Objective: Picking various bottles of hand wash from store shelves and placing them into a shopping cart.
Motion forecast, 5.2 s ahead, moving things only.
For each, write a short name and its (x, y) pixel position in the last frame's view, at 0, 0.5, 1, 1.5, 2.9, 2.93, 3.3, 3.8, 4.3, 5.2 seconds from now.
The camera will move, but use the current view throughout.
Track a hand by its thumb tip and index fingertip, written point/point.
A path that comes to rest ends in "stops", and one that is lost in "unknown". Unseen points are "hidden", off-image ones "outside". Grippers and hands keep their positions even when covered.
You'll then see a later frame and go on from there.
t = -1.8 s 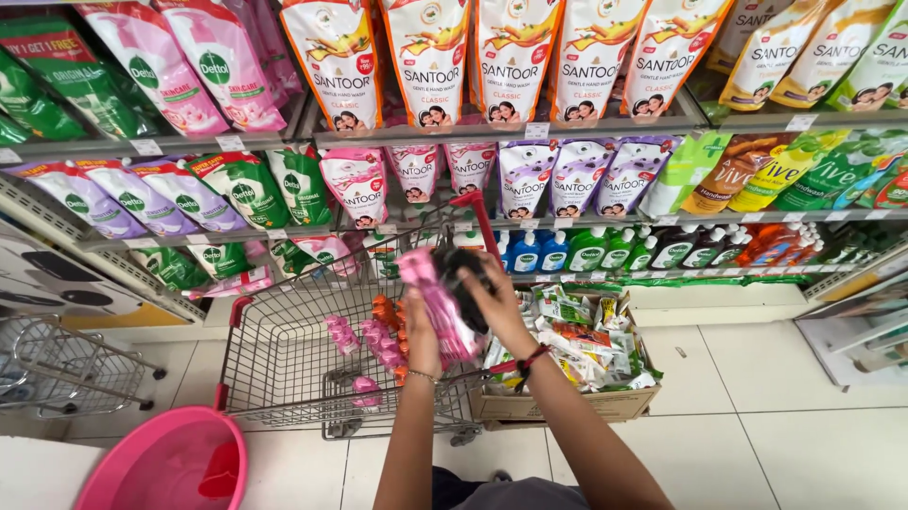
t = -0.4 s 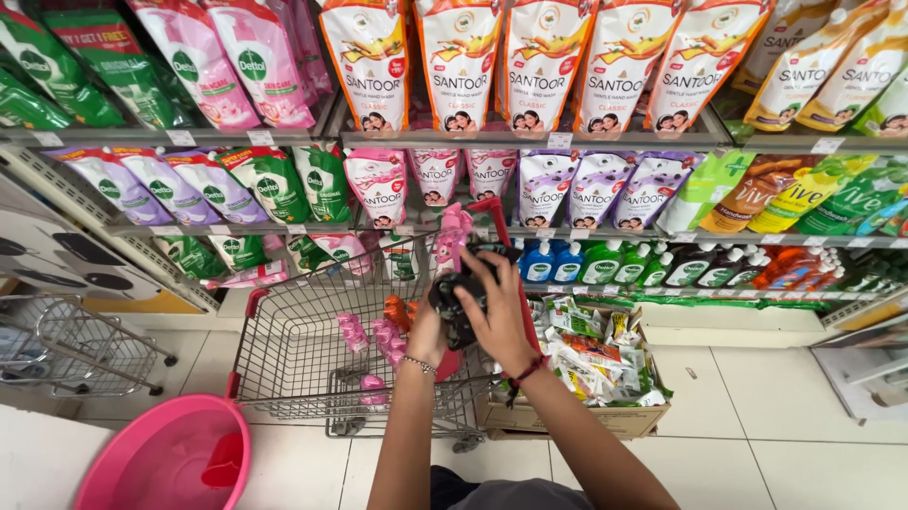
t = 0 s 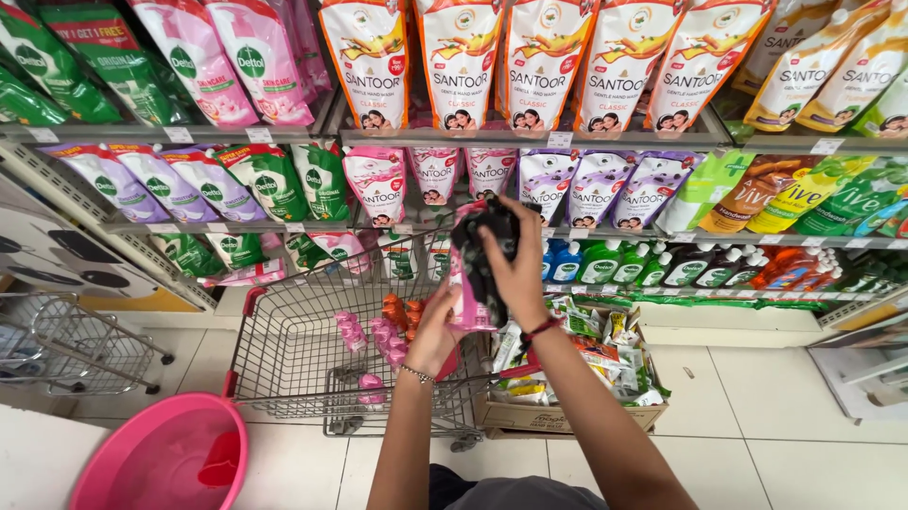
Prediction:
black floral cloth: (485, 252) (455, 305) (462, 294) (466, 314) (500, 358) stops
pink hand wash bottle pack: (465, 283) (427, 257) (432, 275) (402, 292) (626, 5) outside outside outside outside outside
left hand: (456, 289)/(466, 276) (413, 278)/(442, 274) (426, 284)/(458, 271) (378, 292)/(399, 282) (640, 35)/(601, 3) (654, 16)/outside outside outside outside outside
right hand: (484, 230)/(501, 201) (460, 304)/(466, 279) (462, 272)/(469, 241) (470, 298)/(479, 274) (604, 77)/(651, 13) (616, 58)/outside outside outside outside outside

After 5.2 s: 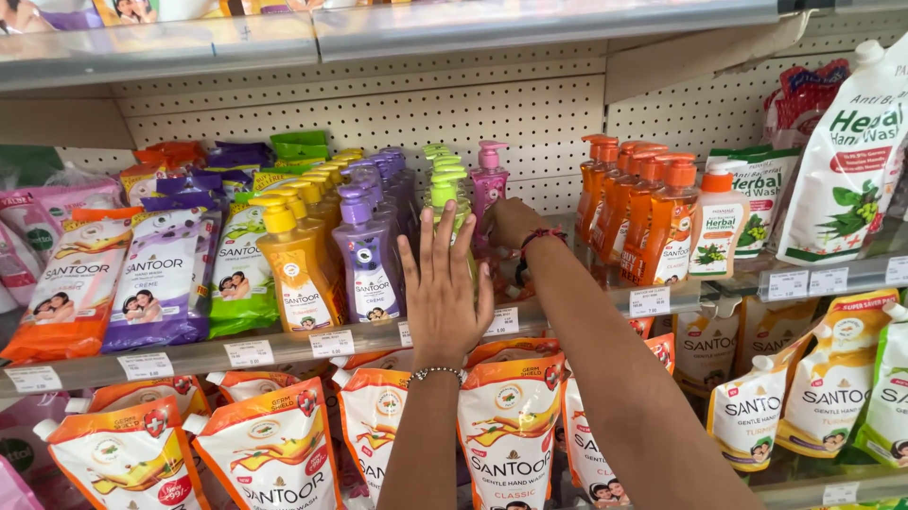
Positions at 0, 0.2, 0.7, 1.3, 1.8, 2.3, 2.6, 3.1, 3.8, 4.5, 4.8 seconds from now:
left hand: (481, 265)/(465, 215) (479, 264)/(463, 214) (479, 267)/(463, 214) (478, 268)/(468, 217) (494, 300)/(516, 251) outside outside outside outside outside outside
right hand: (494, 241)/(482, 233) (499, 238)/(486, 231) (499, 247)/(482, 226) (492, 225)/(486, 211) (541, 233)/(525, 202) outside outside outside outside outside outside

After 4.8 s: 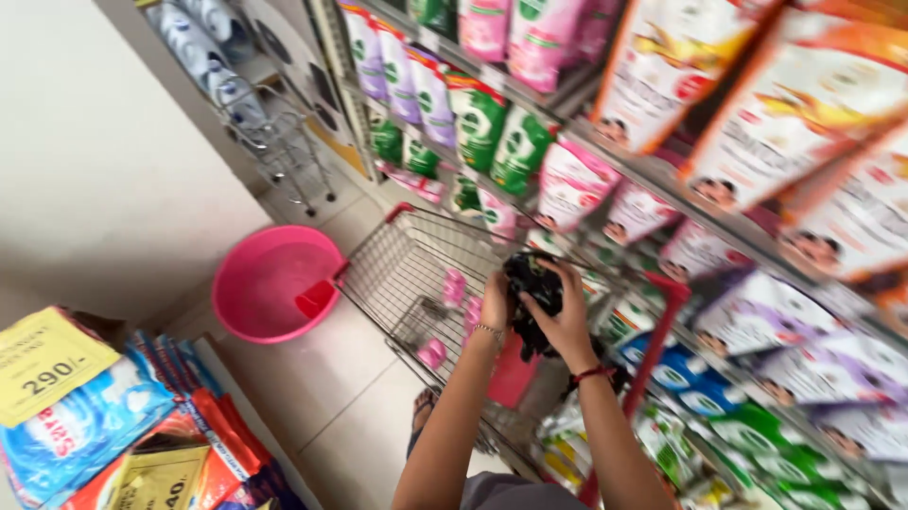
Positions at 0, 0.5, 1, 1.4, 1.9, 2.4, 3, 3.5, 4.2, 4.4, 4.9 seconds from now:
black floral cloth: (533, 297) (485, 308) (477, 311) (497, 293) (555, 275) (576, 348) (589, 360) (640, 386) (614, 376) (583, 402) (597, 351)
pink hand wash bottle pack: (454, 288) (454, 288) (461, 290) (463, 282) (526, 264) (543, 304) (565, 311) (594, 328) (566, 349) (570, 314) (566, 288)
left hand: (497, 271)/(513, 265) (448, 293)/(448, 287) (461, 288)/(464, 277) (462, 273)/(463, 262) (526, 268)/(531, 246) (524, 311)/(555, 317) (560, 357)/(563, 332) (578, 361)/(583, 339) (574, 387)/(566, 347) (572, 364)/(571, 335) (559, 335)/(573, 308)
right hand: (519, 298)/(540, 262) (490, 305)/(503, 293) (480, 311)/(494, 306) (499, 290)/(510, 294) (493, 291)/(560, 253) (553, 337)/(598, 314) (564, 379)/(577, 342) (669, 361)/(667, 352) (577, 404)/(599, 365) (582, 368)/(622, 349) (568, 357)/(628, 318)

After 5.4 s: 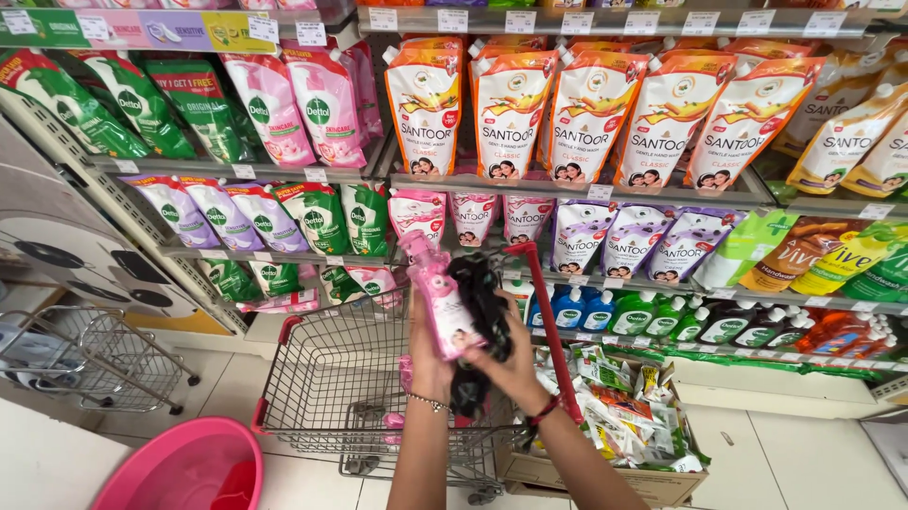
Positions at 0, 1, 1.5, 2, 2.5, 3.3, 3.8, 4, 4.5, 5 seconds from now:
black floral cloth: (480, 319) (469, 340) (495, 335) (491, 388) stops
pink hand wash bottle pack: (444, 300) (439, 298) (432, 309) (472, 289) (580, 169) outside outside outside outside outside
left hand: (414, 292)/(439, 277) (420, 310)/(435, 308) (429, 310)/(428, 303) (481, 301)/(469, 287) (594, 198)/(563, 183) outside outside stops
right hand: (472, 344)/(473, 303) (481, 330)/(487, 305) (506, 314)/(528, 296) (514, 332)/(520, 324) (562, 240)/(595, 193) outside outside outside outside outside

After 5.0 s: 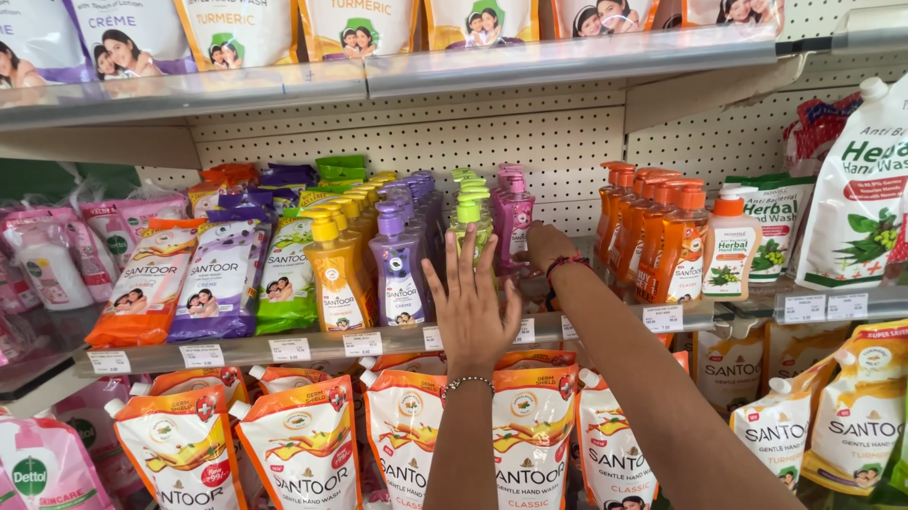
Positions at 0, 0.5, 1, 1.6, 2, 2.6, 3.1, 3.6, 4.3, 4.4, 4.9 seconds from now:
left hand: (505, 284)/(489, 236) (503, 284)/(491, 238) (414, 448)/(380, 403) outside outside outside outside outside outside outside outside
right hand: (515, 260)/(539, 238) (523, 270)/(552, 271) (486, 425)/(478, 409) outside outside outside outside outside outside outside outside

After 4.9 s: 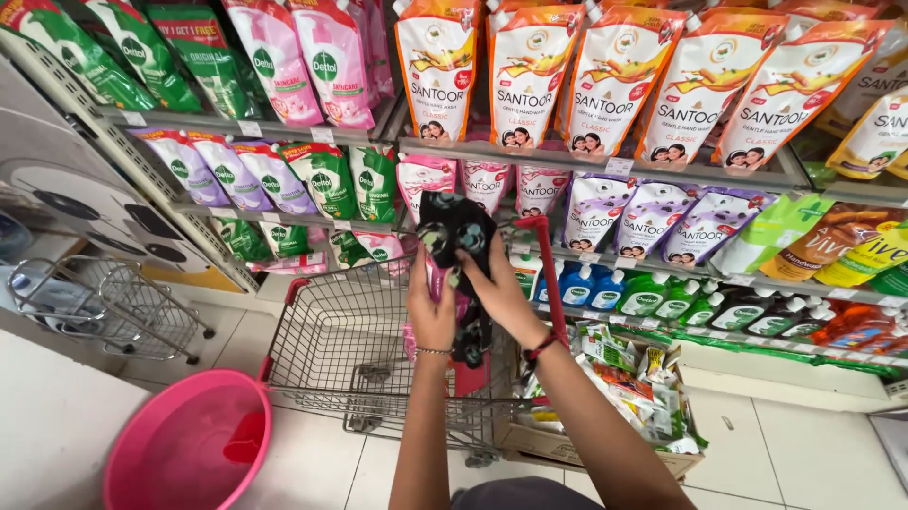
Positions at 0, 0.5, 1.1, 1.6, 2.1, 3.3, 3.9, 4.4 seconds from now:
black floral cloth: (458, 248) (456, 276) (465, 260) (465, 263) (434, 288) (431, 296) (440, 276) (503, 350)
pink hand wash bottle pack: (444, 280) (446, 334) (468, 319) (459, 325) (437, 308) (397, 280) (413, 290) (432, 305)
left hand: (447, 273)/(418, 243) (416, 295)/(414, 272) (425, 289)/(454, 283) (480, 327)/(462, 285) (451, 306)/(438, 279) (386, 272)/(404, 269) (397, 271)/(414, 263) (418, 279)/(428, 280)
right hand: (462, 253)/(476, 219) (458, 280)/(457, 249) (477, 265)/(480, 229) (488, 256)/(482, 234) (444, 283)/(437, 257) (441, 310)/(427, 286) (451, 294)/(451, 253) (536, 328)/(531, 332)

